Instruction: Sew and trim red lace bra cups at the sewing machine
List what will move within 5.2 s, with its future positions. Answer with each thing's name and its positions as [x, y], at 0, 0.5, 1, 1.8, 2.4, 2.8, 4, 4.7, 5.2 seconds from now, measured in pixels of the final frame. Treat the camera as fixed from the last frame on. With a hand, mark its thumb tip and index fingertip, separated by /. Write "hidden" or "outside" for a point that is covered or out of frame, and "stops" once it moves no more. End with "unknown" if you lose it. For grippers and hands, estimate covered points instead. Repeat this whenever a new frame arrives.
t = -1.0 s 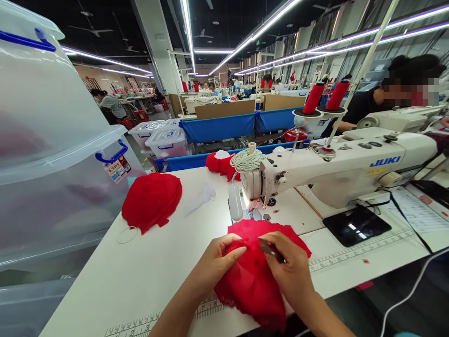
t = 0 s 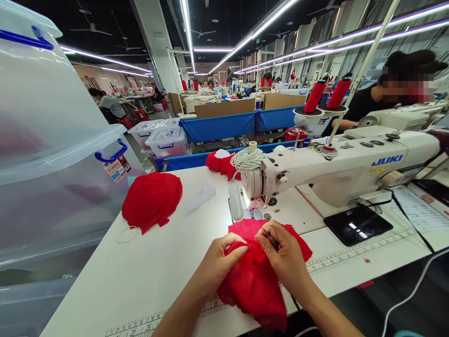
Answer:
thread snips with red handles: [272, 241] [277, 239] [273, 240] [258, 248] [269, 250] [267, 241] [288, 248] [300, 233] [296, 230]
left hand: [251, 245]/[249, 253] [251, 246]/[248, 253] [244, 238]/[246, 246] [245, 239]/[244, 247] [239, 255]/[232, 257] [240, 249]/[234, 252] [248, 241]/[246, 250] [247, 239]/[244, 247] [252, 244]/[244, 246]
right hand: [259, 232]/[266, 248] [267, 232]/[268, 244] [263, 246]/[260, 240] [261, 250]/[257, 242] [254, 251]/[256, 249] [252, 247]/[262, 253] [269, 242]/[265, 238] [285, 227]/[282, 233] [281, 223]/[279, 233]

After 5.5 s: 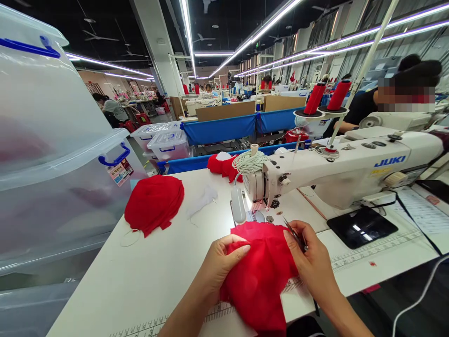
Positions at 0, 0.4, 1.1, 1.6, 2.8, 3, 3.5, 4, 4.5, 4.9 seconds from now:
red lace bra cup: [256, 284] [255, 285] [255, 283] [254, 286] [255, 288] [258, 291] [258, 290] [252, 286] [257, 294] [254, 294]
thread snips with red handles: [295, 235] [267, 246] [282, 245] [264, 247] [303, 242] [321, 228] [337, 229] [440, 235] [296, 256] [311, 251]
thin metal awl: hidden hidden hidden hidden hidden [330, 239] [345, 233] [438, 244] [294, 238] [307, 239]
left hand: [253, 245]/[248, 249] [252, 243]/[254, 244] [252, 243]/[255, 240] [256, 248]/[261, 246] [258, 252]/[257, 264] [261, 264]/[261, 250] [265, 265]/[257, 272] [248, 244]/[241, 254] [249, 261]/[249, 272] [251, 268]/[250, 280]
right hand: [286, 232]/[285, 232] [275, 256]/[268, 242] [279, 248]/[275, 237] [262, 248]/[258, 253] [293, 227]/[292, 233] [300, 221]/[304, 230] [320, 224]/[325, 238] [388, 218]/[386, 220] [263, 261]/[275, 269] [277, 252]/[270, 248]

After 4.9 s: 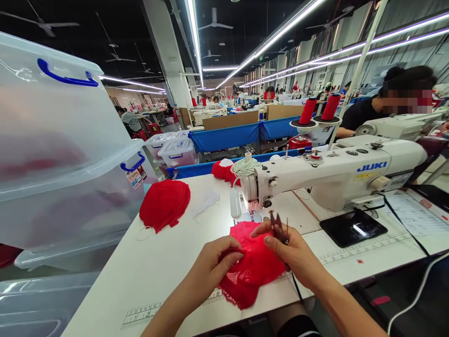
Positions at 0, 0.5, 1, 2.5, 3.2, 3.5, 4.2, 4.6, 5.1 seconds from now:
red lace bra cup: [243, 271] [201, 265] [224, 254] [237, 273] [230, 295] [241, 298] [254, 272] stops
thread snips with red handles: [278, 229] [341, 216] [273, 256] [313, 234] stops
thin metal awl: [287, 229] [285, 243] [283, 255] [267, 242] hidden hidden [281, 248] [272, 260] [276, 254]
left hand: [242, 253]/[241, 263] [182, 234]/[187, 235] [207, 237]/[213, 230] [242, 260]/[250, 251] [245, 259]/[243, 278] [245, 267]/[236, 283] [252, 270]/[245, 275] [234, 250]/[237, 263] [247, 259]/[243, 268]
right hand: [261, 238]/[258, 238] [324, 214]/[324, 213] [251, 261]/[247, 252] [253, 246]/[248, 243] [241, 292]/[234, 283] [241, 281]/[244, 283] [265, 242]/[265, 255] [258, 264]/[258, 259] [253, 253]/[257, 260]

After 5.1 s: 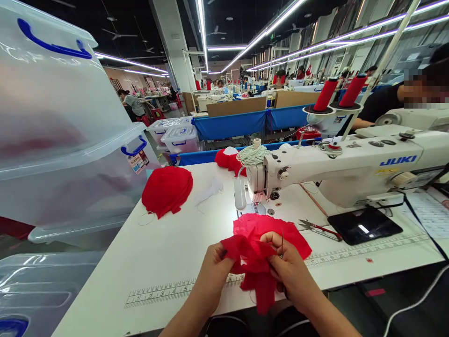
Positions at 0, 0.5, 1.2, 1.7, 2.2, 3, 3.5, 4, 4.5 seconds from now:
red lace bra cup: [254, 265] [265, 269] [262, 252] [259, 244] [257, 250] [253, 251] stops
thin metal awl: [282, 249] [280, 234] [291, 245] hidden hidden hidden hidden hidden hidden
left hand: [251, 252]/[246, 260] [250, 247]/[240, 237] [248, 222]/[255, 228] [241, 222]/[242, 213] [253, 226]/[248, 232] [251, 227]/[252, 230] [251, 227]/[251, 232] stops
right hand: [257, 246]/[261, 253] [261, 233]/[272, 254] [267, 238]/[266, 240] [264, 229]/[261, 232] [261, 230]/[265, 229] [269, 247]/[250, 226] [270, 248]/[251, 227] [267, 245]/[253, 224] [269, 249]/[252, 226]

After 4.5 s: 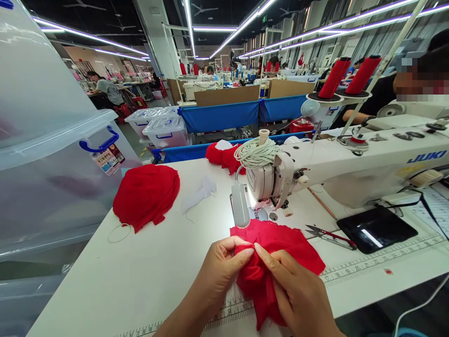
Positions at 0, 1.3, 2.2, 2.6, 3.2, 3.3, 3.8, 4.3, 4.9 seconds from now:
red lace bra cup: [260, 281] [260, 282] [263, 287] [261, 298] [266, 294] [261, 302] [268, 294] [271, 277] [271, 290]
thin metal awl: hidden hidden hidden [253, 267] [286, 269] [287, 267] [292, 259] [310, 245] [289, 252]
left hand: [258, 249]/[256, 257] [258, 249]/[255, 257] [262, 256]/[260, 255] [248, 265]/[262, 269] [261, 264]/[266, 265] [255, 267]/[261, 274] [264, 266]/[264, 272] [247, 243]/[247, 259] [275, 276]/[269, 251]
right hand: [279, 273]/[257, 244] [276, 272]/[256, 245] [273, 260]/[257, 246] [264, 274]/[250, 261] [270, 264]/[262, 260] [265, 275]/[253, 270] [288, 254]/[282, 253] [306, 242]/[300, 255] [283, 249]/[278, 258]

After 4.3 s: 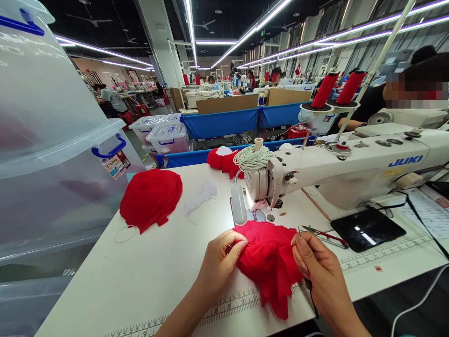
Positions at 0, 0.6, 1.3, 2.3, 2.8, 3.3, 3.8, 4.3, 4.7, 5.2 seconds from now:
red lace bra cup: [267, 270] [266, 281] [265, 288] [266, 281] [262, 270] [259, 285] [266, 283] [260, 281] [257, 280] [260, 284]
thin metal awl: [301, 240] [283, 247] [302, 265] [299, 276] [297, 267] [296, 260] [290, 261] [284, 262] [279, 263] [276, 268]
left hand: [245, 239]/[245, 255] [270, 269]/[265, 248] [260, 257]/[262, 273] [265, 265]/[264, 260] [254, 250]/[259, 248] [255, 258]/[255, 255] [249, 257]/[250, 262] [236, 251]/[236, 256] [227, 248]/[222, 254] [244, 256]/[235, 256]
right hand: [297, 237]/[293, 250] [277, 243]/[273, 253] [301, 253]/[295, 261] [286, 242]/[280, 251] outside [276, 252]/[272, 257] [276, 263]/[268, 257] [285, 270]/[276, 261] [270, 262]/[261, 254] [256, 267]/[254, 265]

